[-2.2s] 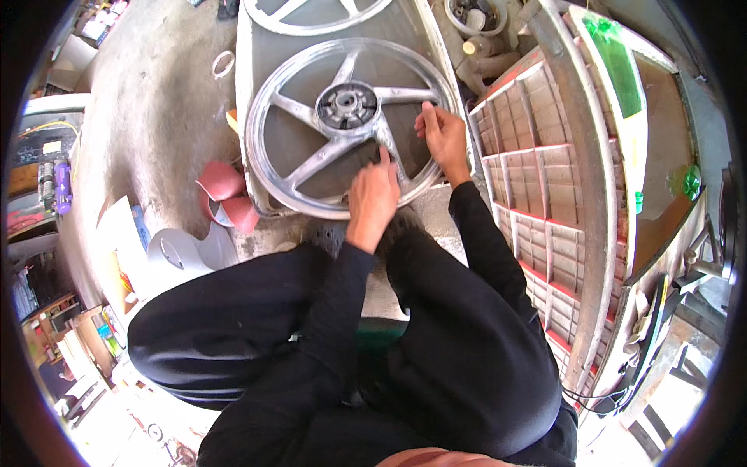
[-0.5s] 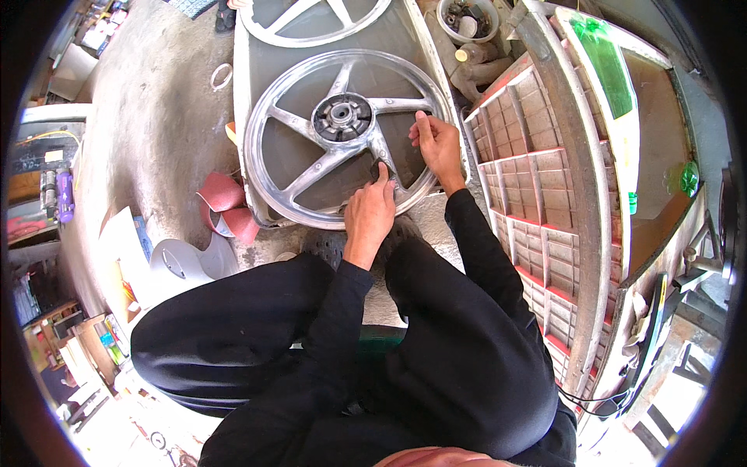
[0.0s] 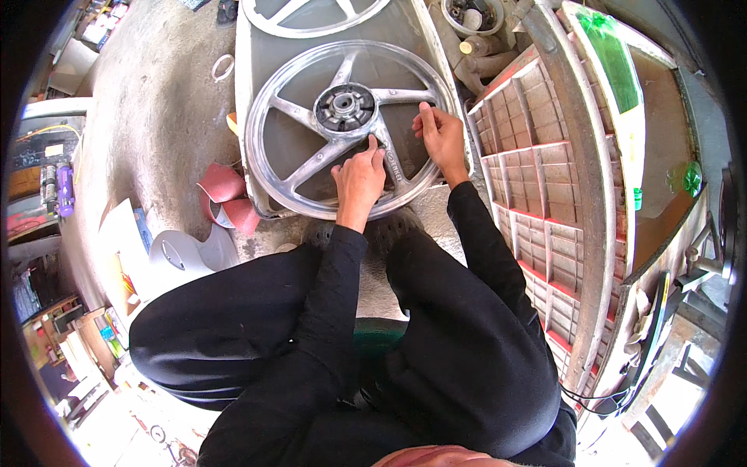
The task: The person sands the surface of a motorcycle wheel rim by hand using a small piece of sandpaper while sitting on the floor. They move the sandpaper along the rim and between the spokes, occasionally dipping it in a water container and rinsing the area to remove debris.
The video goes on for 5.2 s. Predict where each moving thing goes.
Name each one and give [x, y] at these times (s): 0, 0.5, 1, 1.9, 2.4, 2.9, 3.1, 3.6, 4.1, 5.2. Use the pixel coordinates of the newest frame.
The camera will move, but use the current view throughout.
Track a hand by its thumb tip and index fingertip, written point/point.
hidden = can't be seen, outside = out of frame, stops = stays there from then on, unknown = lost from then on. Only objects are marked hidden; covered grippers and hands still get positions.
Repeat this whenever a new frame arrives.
small dark sandpaper piece: [373, 145] [387, 173] [375, 146] [379, 157] [379, 157] [373, 141] [384, 169] [367, 147] [387, 167] [369, 142]
left hand: [381, 153]/[375, 139] [400, 184]/[391, 169] [390, 156]/[379, 143] [396, 160]/[388, 153] [396, 165]/[386, 160] [387, 147]/[380, 150] [404, 176]/[389, 166] [388, 155]/[379, 147] [404, 168]/[395, 169] [388, 149]/[378, 146]

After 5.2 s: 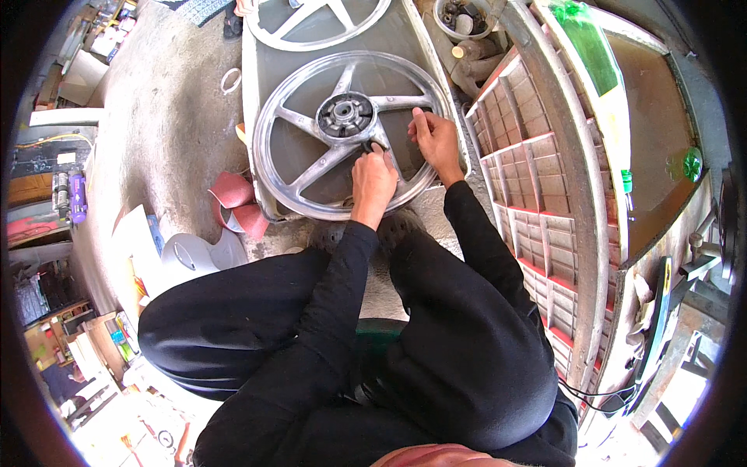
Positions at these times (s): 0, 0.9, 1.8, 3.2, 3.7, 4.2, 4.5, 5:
small dark sandpaper piece: [370, 147] [383, 171] [377, 157] [376, 158] [369, 161] [353, 124] [315, 148] [369, 157]
left hand: [388, 153]/[379, 151] [398, 182]/[388, 165] [395, 170]/[389, 157] [395, 172]/[387, 162] [384, 159]/[380, 152] [332, 133]/[350, 119] [314, 154]/[323, 143] [376, 183]/[398, 168]

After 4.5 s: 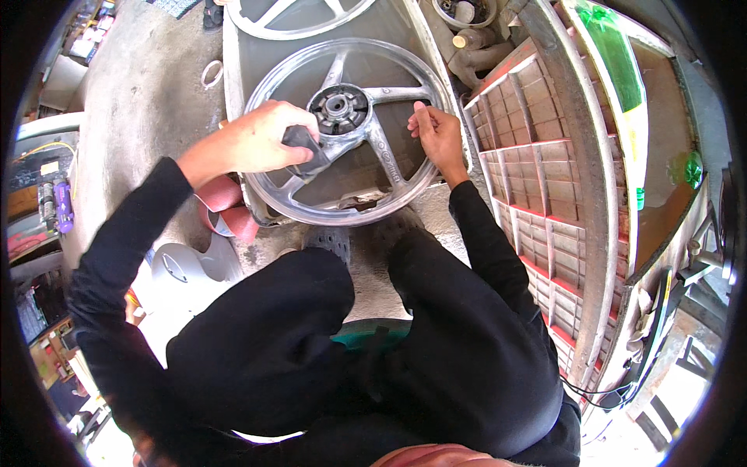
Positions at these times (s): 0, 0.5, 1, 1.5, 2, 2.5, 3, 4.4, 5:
small dark sandpaper piece: [303, 149] [360, 152] [373, 144] [378, 159] [385, 171] [369, 146] [363, 139] [343, 158] [349, 164]
left hand: [302, 156]/[311, 143] [369, 180]/[391, 163] [355, 178]/[387, 166] [364, 176]/[390, 170] [365, 184]/[392, 178] [361, 165]/[384, 154] [360, 161]/[387, 152] [345, 165]/[340, 145] [356, 174]/[349, 148]
right hand: [415, 103]/[409, 123] [415, 105]/[411, 125] [412, 103]/[408, 122] [412, 105]/[408, 125] [412, 104]/[407, 124] [412, 104]/[408, 124] [412, 105]/[407, 125] [381, 122]/[392, 141] [388, 121]/[402, 129]

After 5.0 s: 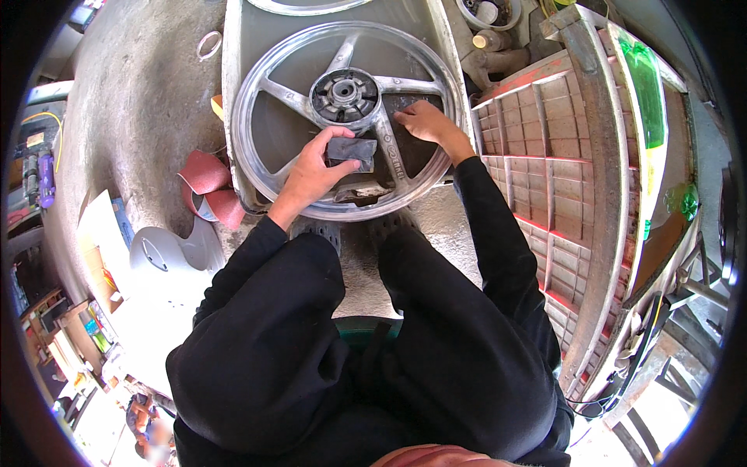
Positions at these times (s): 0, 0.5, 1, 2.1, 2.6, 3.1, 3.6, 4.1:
small dark sandpaper piece: [351, 154] [360, 159] [363, 166] [372, 151] [367, 154] [369, 145] [378, 144] [374, 133]
left hand: [358, 166]/[353, 138] [354, 160]/[350, 145] [364, 161]/[364, 145] [377, 153]/[383, 150] [383, 155]/[384, 161] [374, 146]/[371, 147] [379, 149]/[378, 145] [377, 143]/[383, 129]
right hand: [393, 113]/[405, 122] [393, 120]/[402, 141] [368, 117]/[372, 143] [392, 103]/[393, 119] [368, 124]/[370, 146] [388, 112]/[392, 131] [412, 102]/[407, 115] [424, 100]/[415, 118]

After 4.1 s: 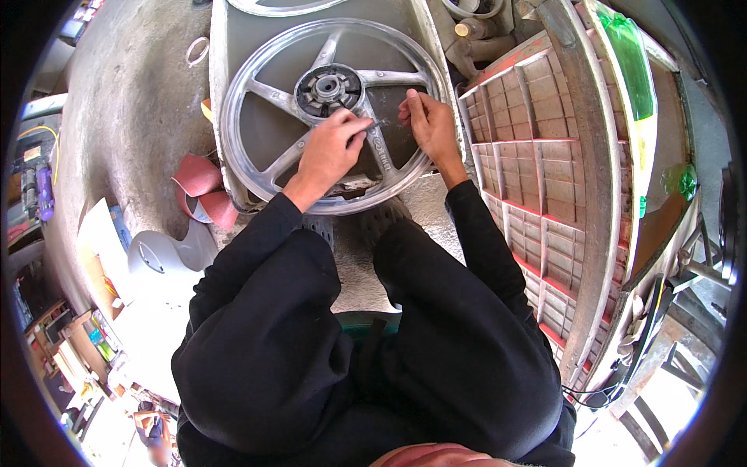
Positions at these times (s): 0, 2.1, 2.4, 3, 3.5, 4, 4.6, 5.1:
left hand: [364, 136]/[370, 122] [362, 150]/[385, 137] [363, 150]/[384, 136] [355, 142]/[372, 118] [357, 133]/[373, 107] [358, 144]/[371, 121] [364, 122]/[374, 106] [365, 127]/[374, 110]

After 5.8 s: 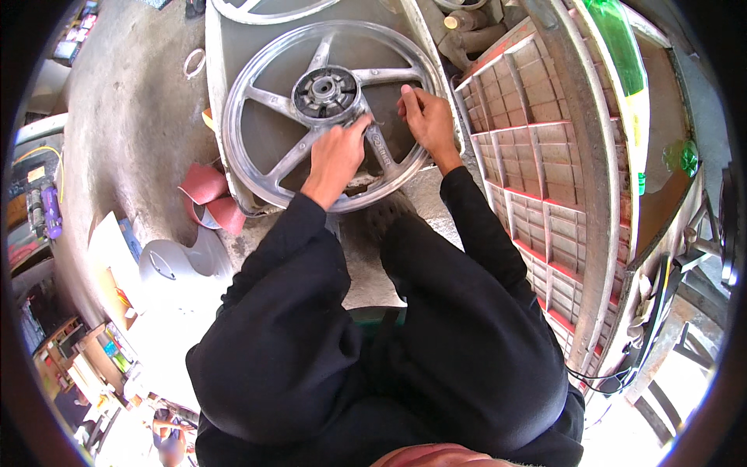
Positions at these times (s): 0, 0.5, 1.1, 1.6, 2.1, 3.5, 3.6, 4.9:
small dark sandpaper piece: [358, 119] [359, 117] [346, 140] [345, 154] [348, 154] [340, 144] [339, 145] [345, 155]
left hand: [359, 135]/[369, 117] [358, 133]/[367, 115] [345, 151]/[354, 133] [354, 154]/[350, 148] [359, 161]/[350, 154] [352, 155]/[341, 138] [353, 153]/[343, 136] [355, 160]/[346, 149]
right hand: [404, 86]/[402, 105] [404, 87]/[402, 107] [406, 89]/[404, 106] [398, 95]/[402, 108] [373, 102]/[378, 120] [350, 109]/[359, 135] [346, 115]/[353, 141] [391, 102]/[401, 115]

